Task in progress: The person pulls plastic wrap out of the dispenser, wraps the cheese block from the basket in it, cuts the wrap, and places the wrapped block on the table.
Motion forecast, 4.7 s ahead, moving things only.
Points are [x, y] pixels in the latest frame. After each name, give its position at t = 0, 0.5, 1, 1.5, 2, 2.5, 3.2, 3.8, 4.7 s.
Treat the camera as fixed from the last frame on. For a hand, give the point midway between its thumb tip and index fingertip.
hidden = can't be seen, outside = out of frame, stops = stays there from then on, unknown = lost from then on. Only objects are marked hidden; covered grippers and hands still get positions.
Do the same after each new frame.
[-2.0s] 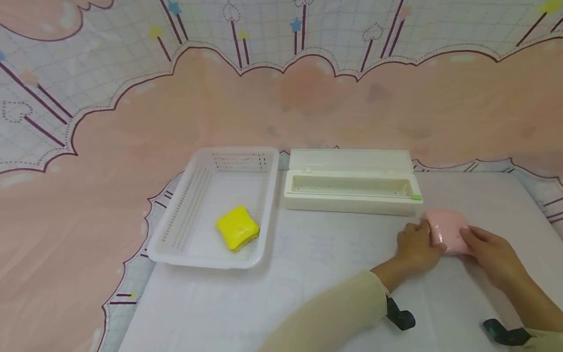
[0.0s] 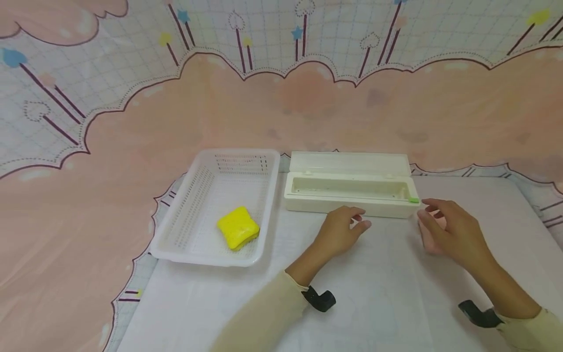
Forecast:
left hand: [362, 217] [320, 188] [301, 195] [301, 194] [300, 191] [299, 184] [298, 181] [297, 185] [296, 197]
right hand: [414, 208] [379, 198] [370, 198] [374, 198] [376, 195] [372, 194] [378, 189] [386, 189] [394, 199]

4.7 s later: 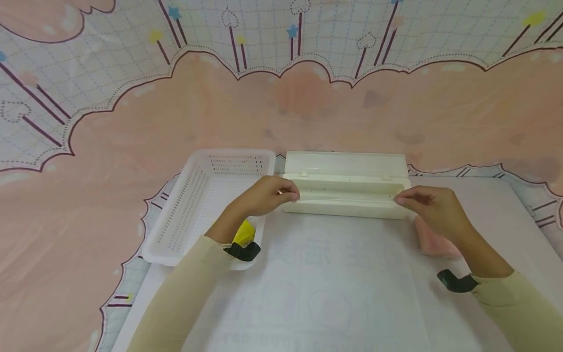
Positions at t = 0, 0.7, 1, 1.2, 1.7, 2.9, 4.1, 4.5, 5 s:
clear plastic wrap sheet: [347, 197] [348, 194] [348, 196] [349, 196] [349, 200] [352, 205] [353, 203] [355, 207] [356, 223]
left hand: [292, 200] [292, 197] [291, 198] [291, 199] [289, 204] [285, 217] [284, 211] [283, 215] [280, 243]
right hand: [391, 201] [395, 197] [396, 199] [398, 200] [402, 206] [410, 215] [420, 216] [427, 219] [433, 244]

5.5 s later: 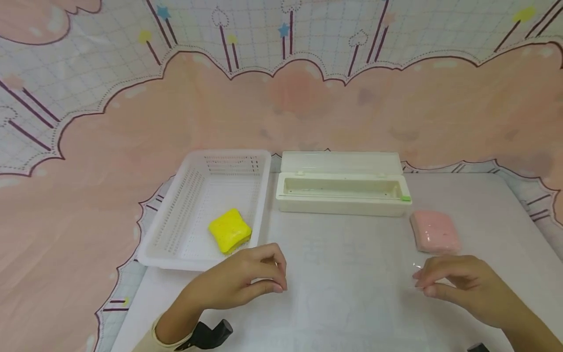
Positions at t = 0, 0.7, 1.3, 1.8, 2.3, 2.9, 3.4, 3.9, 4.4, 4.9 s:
clear plastic wrap sheet: [347, 244] [342, 254] stops
left hand: [276, 292] [283, 306] [286, 307] [287, 308] [286, 306] [285, 296] [279, 299] stops
right hand: [418, 290] [390, 307] [388, 311] [389, 311] [388, 312] [387, 300] [392, 301] [397, 305] stops

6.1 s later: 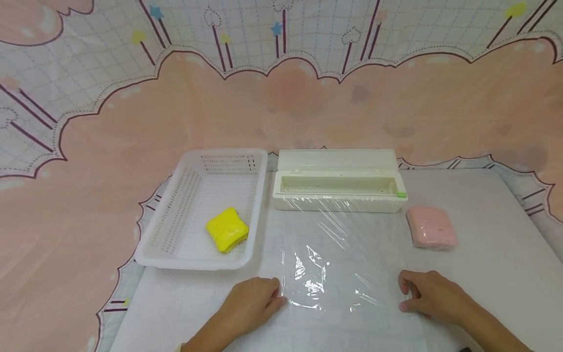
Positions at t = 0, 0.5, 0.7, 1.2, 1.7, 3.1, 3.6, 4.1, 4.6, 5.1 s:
yellow cheese block: [226, 230] [226, 230] [226, 230] [226, 230] [226, 230] [226, 231] [224, 226] [221, 204] [288, 224] [342, 248]
left hand: [274, 302] [276, 294] [263, 268] [232, 215] [224, 206] [217, 216] [212, 214] [202, 197] [262, 218] [318, 242]

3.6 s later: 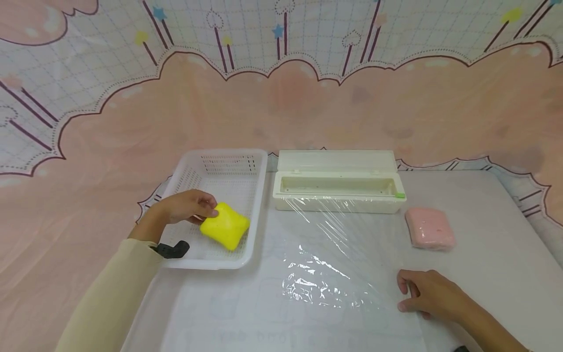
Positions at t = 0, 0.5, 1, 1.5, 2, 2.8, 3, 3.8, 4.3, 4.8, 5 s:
yellow cheese block: [224, 226] [221, 204] [288, 223] [341, 248] [347, 257] [343, 259] [343, 260] [343, 259] [341, 253] stops
left hand: [212, 214] [202, 197] [262, 218] [317, 242] [323, 248] [321, 253] [322, 255] [320, 255] [295, 283] [284, 294] [284, 291]

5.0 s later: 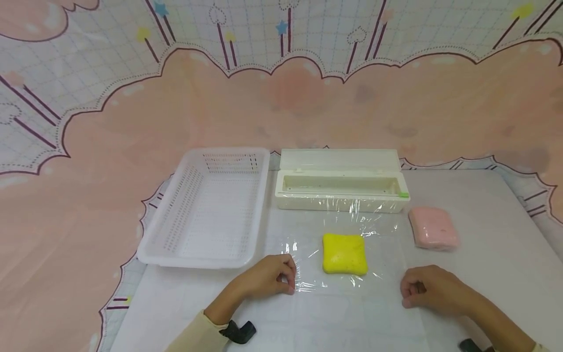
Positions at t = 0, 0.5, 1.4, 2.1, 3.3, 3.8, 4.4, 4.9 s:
clear plastic wrap sheet: [345, 251] [344, 249] [344, 244] [344, 242] [342, 240] [341, 241] [343, 240] [343, 234]
left hand: [287, 291] [286, 283] [285, 261] [286, 257] [323, 261] [323, 262] [324, 258] [325, 241]
right hand: [397, 301] [398, 297] [398, 276] [392, 272] [348, 272] [346, 267] [348, 263] [347, 245]

